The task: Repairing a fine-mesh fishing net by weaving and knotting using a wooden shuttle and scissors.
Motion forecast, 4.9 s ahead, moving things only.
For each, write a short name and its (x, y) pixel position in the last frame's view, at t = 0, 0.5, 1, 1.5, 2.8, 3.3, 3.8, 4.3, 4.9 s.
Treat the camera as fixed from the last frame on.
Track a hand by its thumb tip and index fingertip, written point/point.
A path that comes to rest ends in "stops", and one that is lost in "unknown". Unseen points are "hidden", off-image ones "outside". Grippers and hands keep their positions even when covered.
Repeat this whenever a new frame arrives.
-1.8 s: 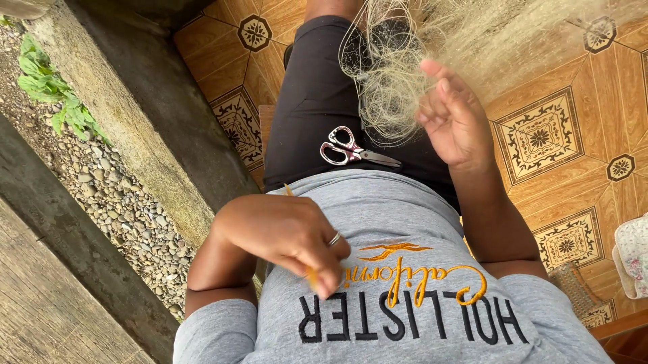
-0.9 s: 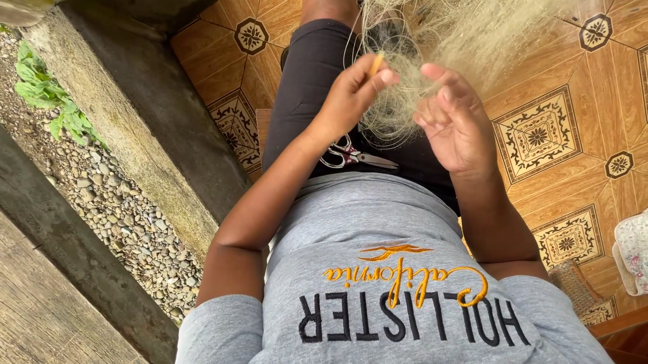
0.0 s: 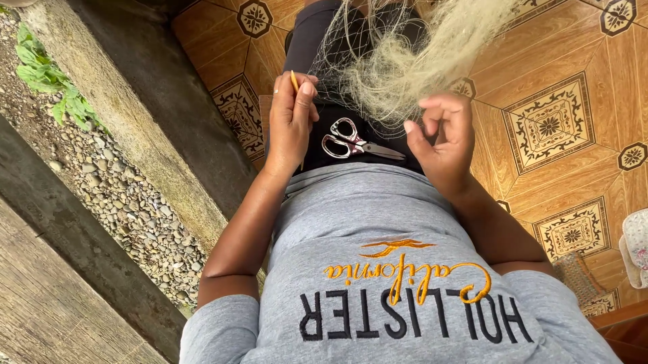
wooden netting shuttle: (297, 89) (307, 112) (318, 138) (315, 134) (310, 111) (311, 113) stops
pale fine-mesh fishing net: (415, 61) (421, 62) (426, 59) (423, 60) (426, 58) (424, 58) (425, 57) (401, 56) (421, 53)
left hand: (306, 81)/(313, 93) (303, 70)/(311, 74) (331, 111)/(333, 120) (318, 97)/(322, 106) (298, 67)/(308, 77) (300, 72)/(308, 81) (300, 75)/(308, 84) stops
right hand: (405, 119)/(421, 102) (430, 124)/(439, 108) (407, 132)/(415, 91) (419, 118)/(442, 67) (404, 104)/(400, 98) (401, 102)/(398, 92) (435, 105)/(436, 105) (418, 70)/(397, 67) (403, 110)/(382, 76)

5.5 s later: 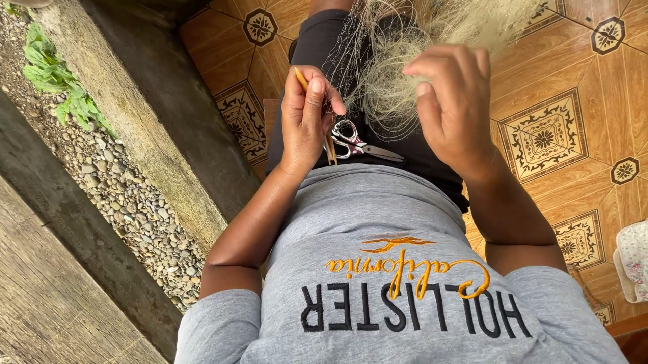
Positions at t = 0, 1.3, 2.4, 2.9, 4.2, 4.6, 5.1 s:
wooden netting shuttle: (320, 117) (311, 112) (318, 108) (316, 96) (381, 117) (380, 116) (387, 104)
pale fine-mesh fishing net: (410, 56) (443, 40) (431, 48) (435, 45) (433, 48) (433, 49) (440, 47)
left hand: (318, 79)/(323, 88) (302, 74)/(311, 80) (313, 69)/(321, 77) (330, 100)/(335, 99) (377, 128)/(384, 112) (378, 124)/(385, 108) (391, 113)/(375, 96)
right hand: (423, 80)/(405, 69) (393, 76)/(394, 66) (392, 91)/(391, 86) (422, 81)/(418, 81) (410, 88)/(402, 79) (402, 96)/(404, 81) (392, 104)/(386, 96)

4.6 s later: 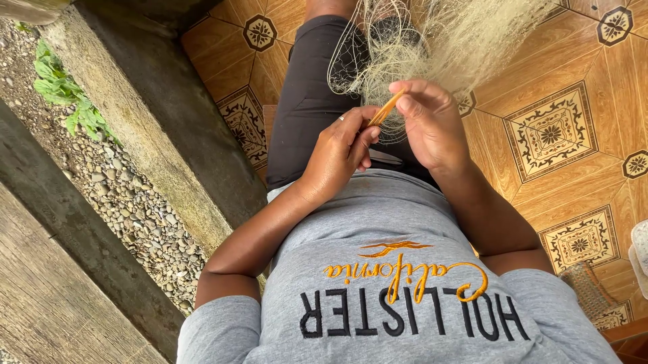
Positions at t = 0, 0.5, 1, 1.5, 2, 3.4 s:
wooden netting shuttle: (377, 119) (383, 107) (375, 111) (383, 82) (389, 64) hidden
pale fine-mesh fishing net: (427, 53) (434, 50) (435, 51) (439, 47) (434, 49) (426, 48)
left hand: (374, 127)/(381, 111) (387, 116)/(370, 100) (402, 94)/(395, 78) (406, 46)/(394, 48) (413, 4)/(416, 14) outside/(385, 8)
right hand: (398, 99)/(399, 85) (388, 107)/(382, 100) (393, 99)/(387, 93) (385, 112)/(385, 104) (386, 108)/(384, 102) (414, 101)/(411, 92)

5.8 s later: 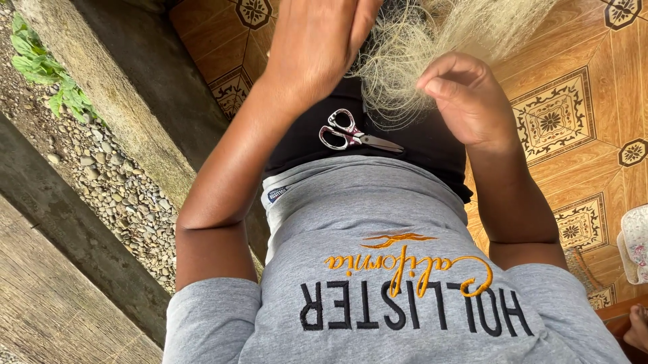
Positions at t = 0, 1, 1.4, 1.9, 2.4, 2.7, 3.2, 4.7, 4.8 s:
wooden netting shuttle: hidden (341, 100) (357, 100) (374, 97) (448, 149) (437, 177) (373, 124) (375, 127) (324, 174)
pale fine-mesh fishing net: (430, 40) (435, 44) (436, 43) (443, 36) (433, 37) stops
right hand: (432, 89)/(430, 80) (415, 106)/(411, 102) (411, 109)/(408, 101) (408, 108)/(407, 97) (414, 88)/(408, 88) (416, 84)/(413, 84) (406, 92)/(405, 90) (396, 88)/(396, 88) (395, 87)/(395, 87)

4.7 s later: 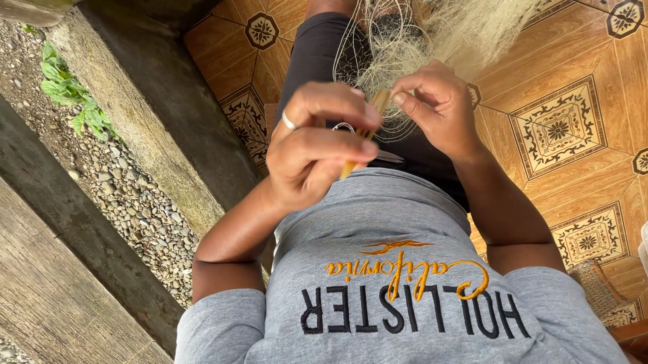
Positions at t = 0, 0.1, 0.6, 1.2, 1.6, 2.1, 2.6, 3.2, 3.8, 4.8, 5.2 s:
wooden netting shuttle: (367, 131) (319, 176) (356, 135) (345, 146) (341, 139) (340, 138) (369, 157) (364, 146) stops
left hand: (361, 157)/(370, 151) (340, 169)/(350, 167) (379, 143)/(369, 107) (381, 148)/(383, 152) (376, 134)/(378, 135) (370, 124)/(373, 122) (397, 151)/(398, 149) (390, 138)/(396, 145) stops
right hand: (394, 96)/(394, 96) (394, 95)/(393, 96) (400, 101)/(401, 100) (405, 104)/(405, 101) (408, 106)/(408, 103) (407, 107)/(407, 103) (393, 109)/(393, 106) (394, 109)/(392, 108) (399, 110)/(390, 119) (397, 102)/(388, 115) (395, 117)/(388, 115)

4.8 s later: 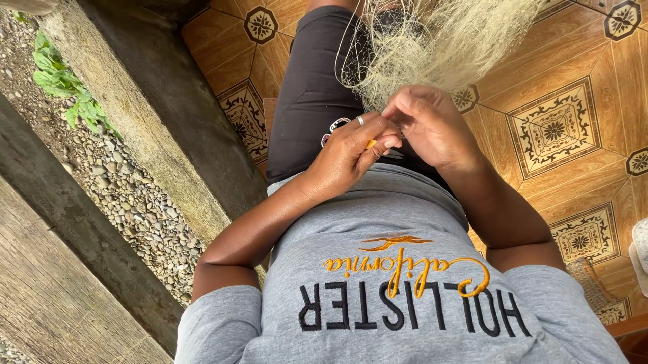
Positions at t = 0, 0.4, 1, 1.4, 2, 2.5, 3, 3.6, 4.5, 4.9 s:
wooden netting shuttle: (371, 145) (368, 145) (368, 143) (360, 133) (339, 138) (327, 129) (341, 136) (354, 130) (387, 120) (371, 135)
pale fine-mesh fishing net: (425, 56) (429, 52) (436, 42) (437, 30) (437, 31) (430, 33) (428, 43) stops
left hand: (395, 141)/(397, 145) (393, 141)/(395, 145) (394, 137)/(396, 141) (386, 125)/(388, 136) (348, 112)/(367, 125) (358, 119)/(369, 96) (370, 125)/(366, 122) (380, 120)/(379, 116) (403, 106)/(401, 97) (396, 114)/(393, 105)
right hand: (399, 100)/(390, 114) (397, 116)/(389, 113) (396, 104)/(389, 109) (393, 99)/(383, 113) (406, 114)/(404, 105) (399, 116)/(398, 108) (390, 117)/(387, 109) (384, 121)/(389, 115) (389, 120)/(400, 117) (391, 122)/(402, 126)

